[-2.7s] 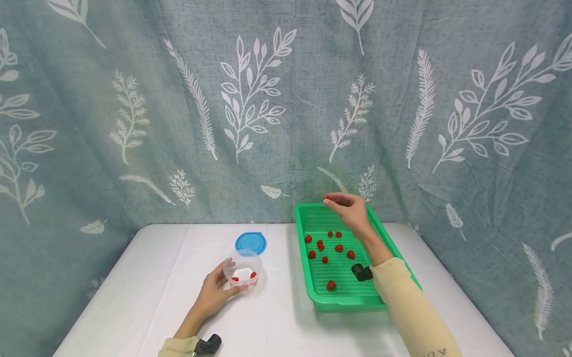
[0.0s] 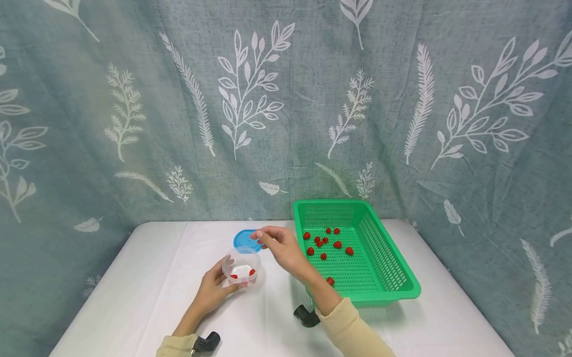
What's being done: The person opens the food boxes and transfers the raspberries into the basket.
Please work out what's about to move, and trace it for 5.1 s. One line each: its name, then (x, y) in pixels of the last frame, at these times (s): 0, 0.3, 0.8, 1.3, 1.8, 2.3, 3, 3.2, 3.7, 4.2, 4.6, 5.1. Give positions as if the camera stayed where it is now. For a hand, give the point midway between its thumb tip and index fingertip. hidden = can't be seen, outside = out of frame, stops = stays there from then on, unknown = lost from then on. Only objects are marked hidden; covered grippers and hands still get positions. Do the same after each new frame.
right hand: (262, 233) (252, 251) (254, 256) (246, 258) (244, 264) (246, 269) stops

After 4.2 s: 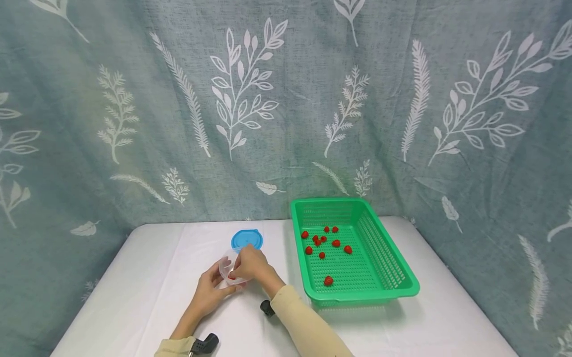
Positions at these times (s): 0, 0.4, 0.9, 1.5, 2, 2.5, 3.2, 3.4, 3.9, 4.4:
red raspberry: (231, 276) (231, 276) (232, 275) (234, 275) (233, 273) (231, 259) (229, 235) (235, 225) (277, 200) (312, 199)
right hand: (242, 271) (242, 272) (242, 273) (244, 272) (242, 273) (240, 259) (237, 235) (243, 226) (283, 203) (316, 201)

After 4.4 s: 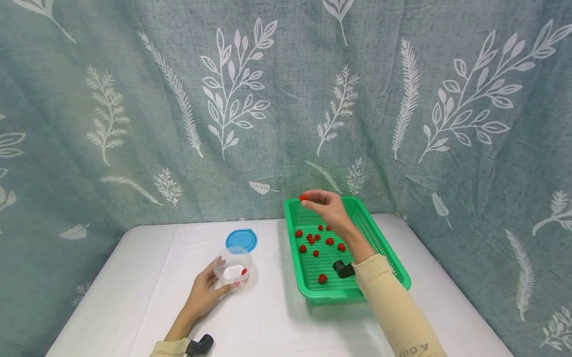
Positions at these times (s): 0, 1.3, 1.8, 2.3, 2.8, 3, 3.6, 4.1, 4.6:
red raspberry: (304, 198) (327, 213) (318, 232) stops
right hand: (308, 199) (331, 213) (332, 212) (314, 200) (283, 209) (267, 222) (247, 254) (247, 257) (241, 259)

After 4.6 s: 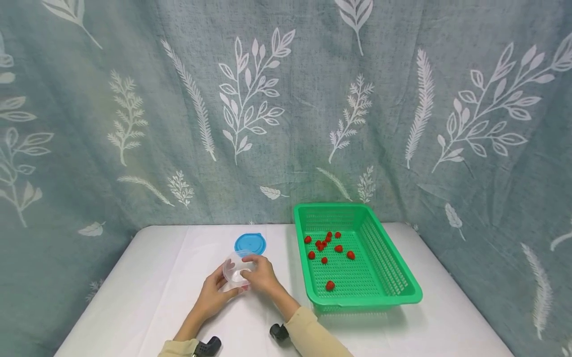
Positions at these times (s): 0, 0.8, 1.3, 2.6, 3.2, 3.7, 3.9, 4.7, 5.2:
red raspberry: hidden hidden hidden (245, 270) (240, 263) (241, 254) (238, 253) (261, 230) (296, 219)
right hand: (250, 263) (250, 275) (252, 277) (251, 275) (248, 263) (248, 253) (245, 251) (266, 231) (300, 220)

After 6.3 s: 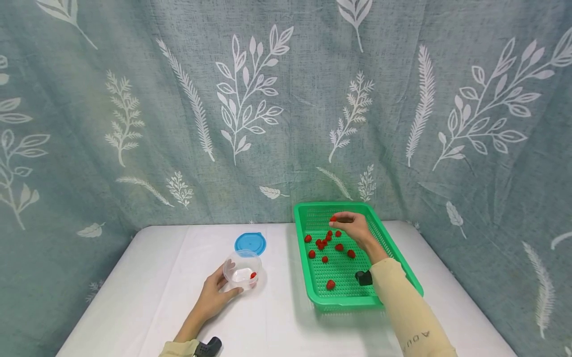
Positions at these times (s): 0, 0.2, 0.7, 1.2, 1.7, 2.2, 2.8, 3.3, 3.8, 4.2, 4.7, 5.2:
red raspberry: (333, 219) (333, 219) (336, 221) (330, 262) stops
right hand: (336, 219) (337, 219) (339, 220) (333, 214) (299, 217) (265, 249) (255, 260) (253, 263) (258, 272) stops

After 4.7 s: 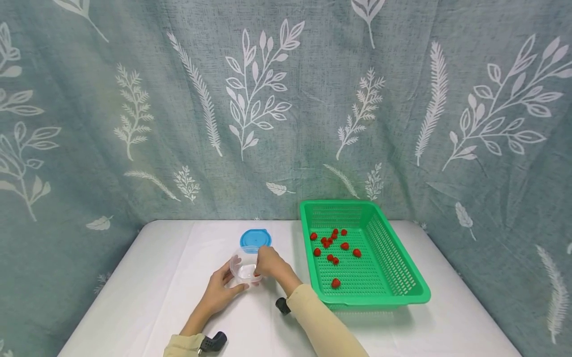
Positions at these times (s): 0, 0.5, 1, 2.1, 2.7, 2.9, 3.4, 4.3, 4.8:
red raspberry: (256, 274) hidden hidden (248, 252) (249, 237) (251, 234) (275, 222) (316, 212) (331, 215)
right hand: (265, 268) (263, 267) (260, 271) (255, 252) (256, 237) (259, 234) (281, 223) (321, 213) (334, 215)

